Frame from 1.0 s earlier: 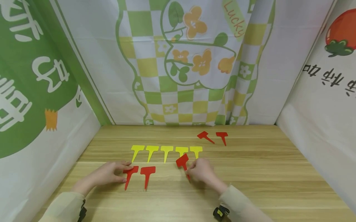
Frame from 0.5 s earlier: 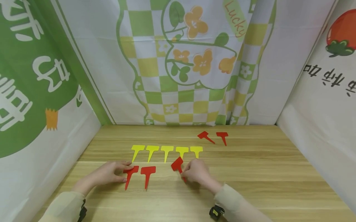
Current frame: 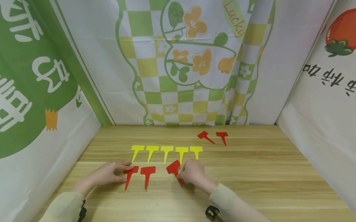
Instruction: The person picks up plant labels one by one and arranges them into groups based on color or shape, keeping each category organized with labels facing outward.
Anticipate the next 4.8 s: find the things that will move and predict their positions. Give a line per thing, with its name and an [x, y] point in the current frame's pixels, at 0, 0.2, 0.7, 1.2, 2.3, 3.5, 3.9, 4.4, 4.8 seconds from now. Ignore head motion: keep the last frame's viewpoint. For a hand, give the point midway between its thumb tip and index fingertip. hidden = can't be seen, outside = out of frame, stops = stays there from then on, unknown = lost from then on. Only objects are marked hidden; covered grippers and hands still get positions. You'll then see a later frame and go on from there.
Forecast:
red T-shaped plant label: [175, 170] [175, 170] [172, 172] [170, 172] [166, 172] stops
right hand: [176, 177] [176, 177] [173, 177] [170, 179] [164, 178] stops

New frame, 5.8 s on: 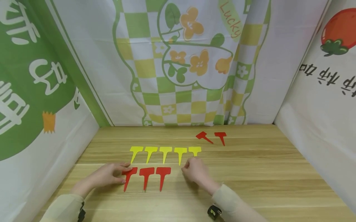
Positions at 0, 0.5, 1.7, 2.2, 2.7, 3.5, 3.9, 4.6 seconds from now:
right hand: [179, 169] [194, 160] [207, 145] [207, 144] [206, 142] [206, 141] [207, 141] [209, 141]

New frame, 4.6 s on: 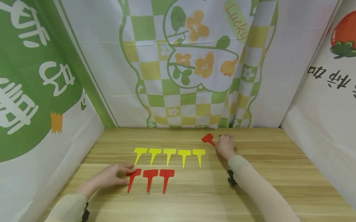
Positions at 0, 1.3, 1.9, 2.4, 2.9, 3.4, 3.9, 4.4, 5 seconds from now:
red T-shaped plant label: [209, 139] [210, 140] [211, 143] [210, 147] [211, 154] [208, 162] [204, 167] [198, 171] [191, 173]
right hand: [214, 143] [212, 149] [211, 154] [211, 159] [211, 165] [210, 173] [207, 178] [201, 181] [192, 183]

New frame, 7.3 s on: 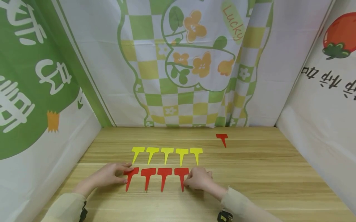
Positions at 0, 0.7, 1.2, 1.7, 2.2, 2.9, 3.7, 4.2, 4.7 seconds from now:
right hand: [181, 183] [194, 170] [207, 160] [217, 151] [221, 146] [219, 141] stops

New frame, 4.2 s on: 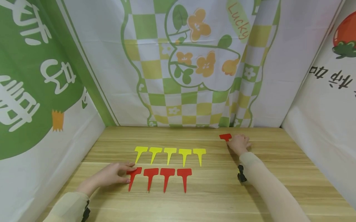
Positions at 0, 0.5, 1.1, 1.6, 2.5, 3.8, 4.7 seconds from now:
red T-shaped plant label: [226, 138] [226, 138] [227, 138] [227, 138] [225, 142] [218, 161] [210, 170]
right hand: [224, 141] [224, 141] [224, 141] [224, 141] [221, 148] [218, 165] [210, 174]

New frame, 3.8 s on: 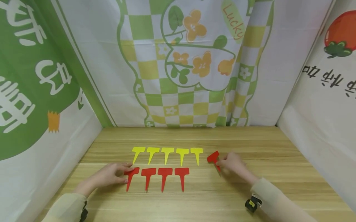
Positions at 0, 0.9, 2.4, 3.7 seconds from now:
red T-shaped plant label: [215, 160] [208, 169] [201, 173] [200, 174]
right hand: [215, 164] [207, 173] [200, 177] [198, 179]

